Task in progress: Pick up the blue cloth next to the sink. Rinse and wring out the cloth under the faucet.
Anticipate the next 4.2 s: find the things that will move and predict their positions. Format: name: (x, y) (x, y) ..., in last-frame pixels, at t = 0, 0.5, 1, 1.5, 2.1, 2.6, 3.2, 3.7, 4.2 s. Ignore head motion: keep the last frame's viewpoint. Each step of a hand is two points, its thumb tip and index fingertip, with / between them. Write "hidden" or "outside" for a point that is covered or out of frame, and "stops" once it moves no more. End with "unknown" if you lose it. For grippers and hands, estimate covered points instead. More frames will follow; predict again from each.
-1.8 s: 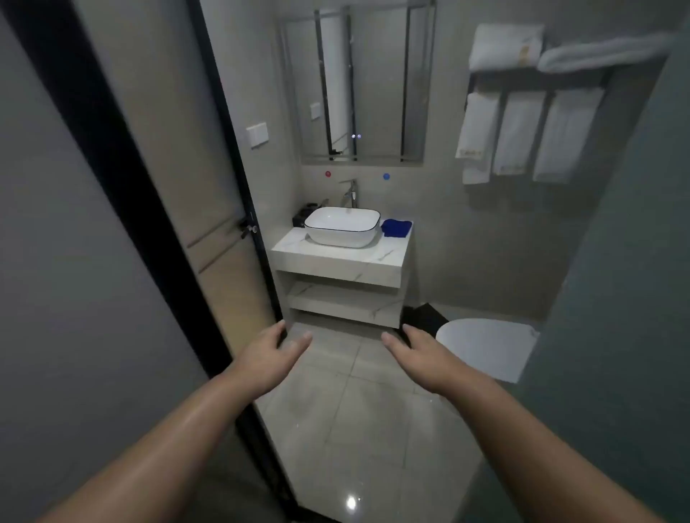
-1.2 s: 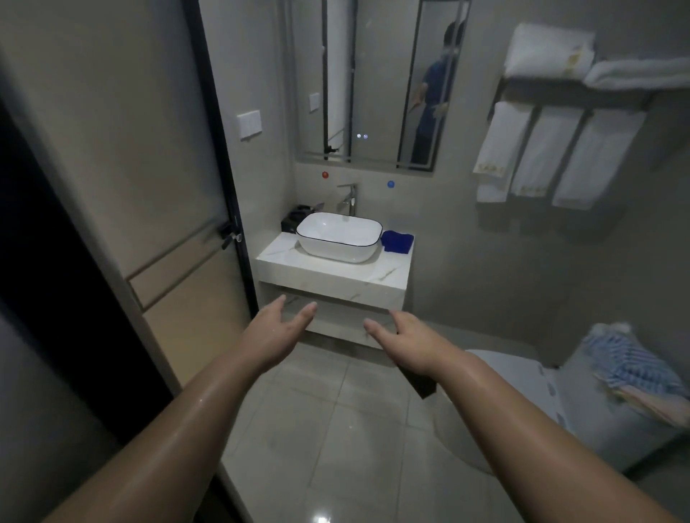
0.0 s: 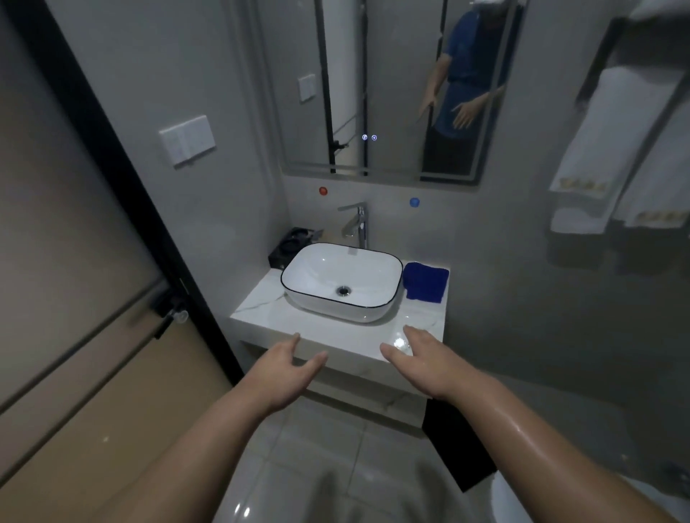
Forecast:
blue cloth: (425, 281) (425, 281) (425, 281) (425, 281) (424, 278) (404, 220) (327, 182) (326, 246) (341, 233)
left hand: (326, 350)/(296, 330) (301, 279)/(287, 274) (338, 257)/(331, 245) (362, 237)/(354, 229) (365, 245)/(362, 234) (362, 247)/(363, 239) (327, 238)/(334, 246) (314, 253)/(316, 255) (334, 215)/(336, 217)
right hand: (383, 341)/(405, 321) (347, 272)/(371, 270) (378, 256)/(389, 258) (410, 253)/(405, 252) (414, 288)/(420, 292) (413, 213)/(414, 216) (346, 175)/(351, 180) (336, 235)/(339, 233) (393, 256)/(407, 260)

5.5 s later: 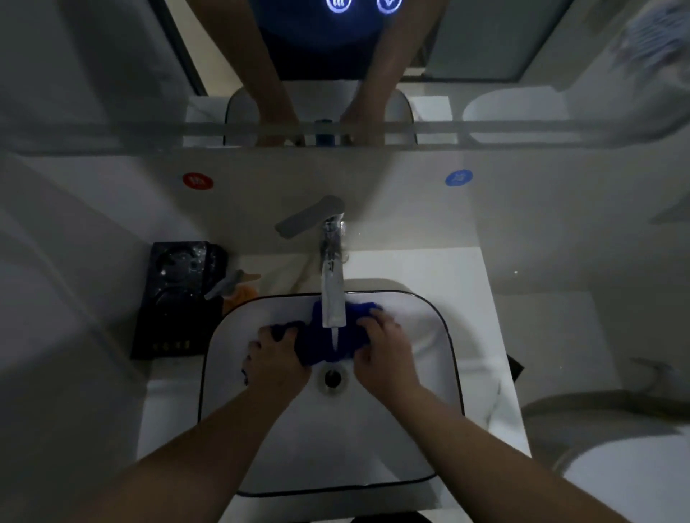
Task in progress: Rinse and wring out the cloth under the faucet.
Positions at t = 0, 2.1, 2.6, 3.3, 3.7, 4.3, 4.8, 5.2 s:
blue cloth: (321, 339) (303, 359) (352, 358) (321, 360) (324, 361) (333, 408) (364, 373) (369, 422)
left hand: (311, 361)/(294, 327) (282, 347)/(296, 349) (337, 323)/(336, 326) (288, 213)/(294, 222) (280, 289)/(293, 308) (354, 452)/(333, 355) (358, 408)/(347, 384) (335, 350)/(385, 390)
right hand: (359, 351)/(361, 324) (315, 330)/(308, 330) (364, 334)/(358, 343) (357, 361)/(364, 362) (362, 367)/(365, 359) (323, 390)/(327, 358) (382, 306)/(383, 286) (375, 400)/(379, 373)

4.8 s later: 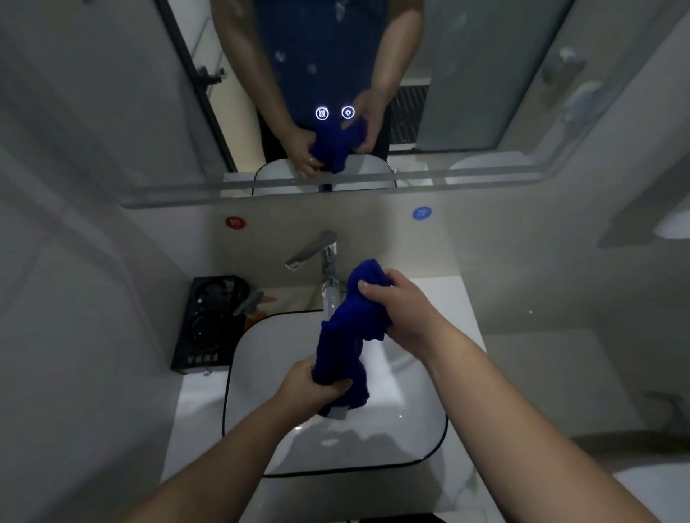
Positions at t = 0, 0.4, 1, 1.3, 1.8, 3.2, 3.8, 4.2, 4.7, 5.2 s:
blue cloth: (347, 334) (352, 373) (343, 387) (344, 395) (358, 373) (369, 362) (374, 360) (362, 353) (366, 350) (369, 357)
left hand: (351, 384)/(342, 368) (331, 335)/(372, 372) (352, 393)/(350, 391) (373, 392)/(358, 384) (365, 395)/(355, 375) (362, 393)/(351, 365) (397, 381)/(400, 379) (361, 385)/(347, 376) (386, 380)/(398, 382) (397, 385)/(388, 372)
right hand: (357, 287)/(360, 278) (360, 366)/(362, 345) (375, 393)/(353, 332) (356, 378)/(328, 327) (376, 381)/(371, 375) (374, 341)/(370, 354) (349, 308)/(329, 300) (357, 340)/(350, 343) (385, 283)/(338, 306) (334, 316)/(318, 313)

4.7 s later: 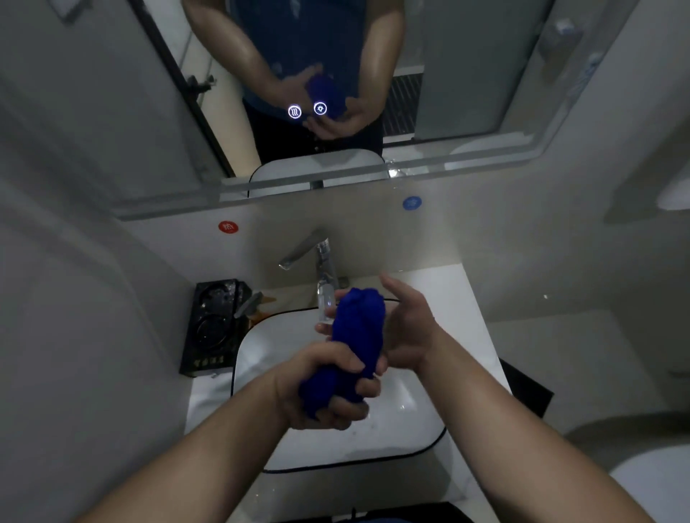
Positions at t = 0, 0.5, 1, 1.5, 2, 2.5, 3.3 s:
blue cloth: (351, 343) (358, 350) (364, 347) (353, 368) (365, 353) (354, 331) (277, 392)
left hand: (369, 372)/(384, 373) (387, 376)/(380, 363) (391, 373)/(382, 370) (367, 380)/(355, 372) (374, 389)/(357, 352) (342, 330)/(345, 329) (223, 356)/(242, 354)
right hand: (368, 276)/(324, 301) (321, 311)/(306, 309) (341, 301)/(328, 298) (348, 335)/(337, 329) (354, 315)/(350, 325) (363, 288)/(345, 310) (298, 315)/(285, 328)

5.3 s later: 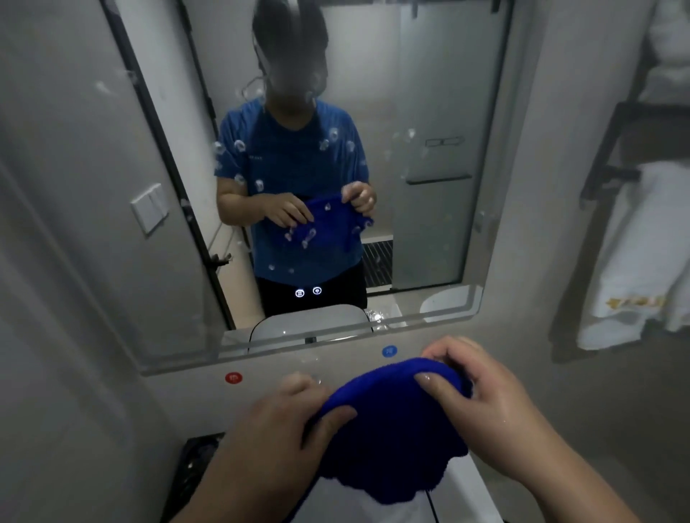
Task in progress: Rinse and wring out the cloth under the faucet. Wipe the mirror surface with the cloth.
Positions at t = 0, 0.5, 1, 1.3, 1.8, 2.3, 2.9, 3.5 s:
blue cloth: (390, 429) hidden hidden hidden (357, 11) outside (341, 152) outside

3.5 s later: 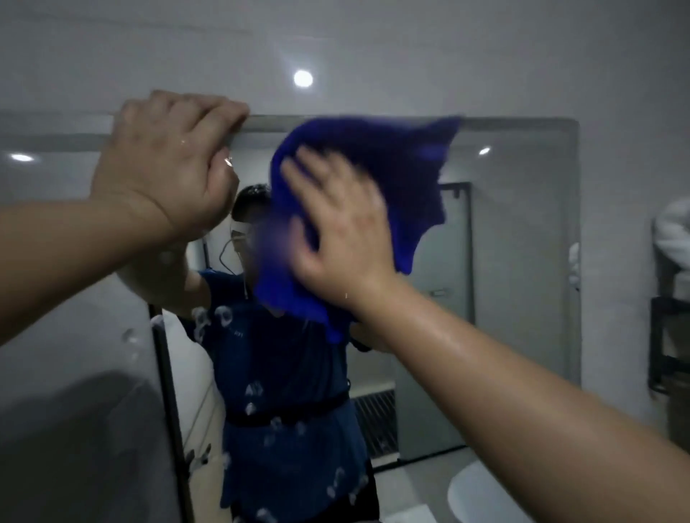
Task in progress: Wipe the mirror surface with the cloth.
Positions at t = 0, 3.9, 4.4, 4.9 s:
blue cloth: (350, 216) (457, 272) hidden hidden
left hand: (226, 154)/(232, 104) (224, 165)/(204, 149) unknown
right hand: (299, 217)/(299, 159) (437, 244)/(475, 214) unknown

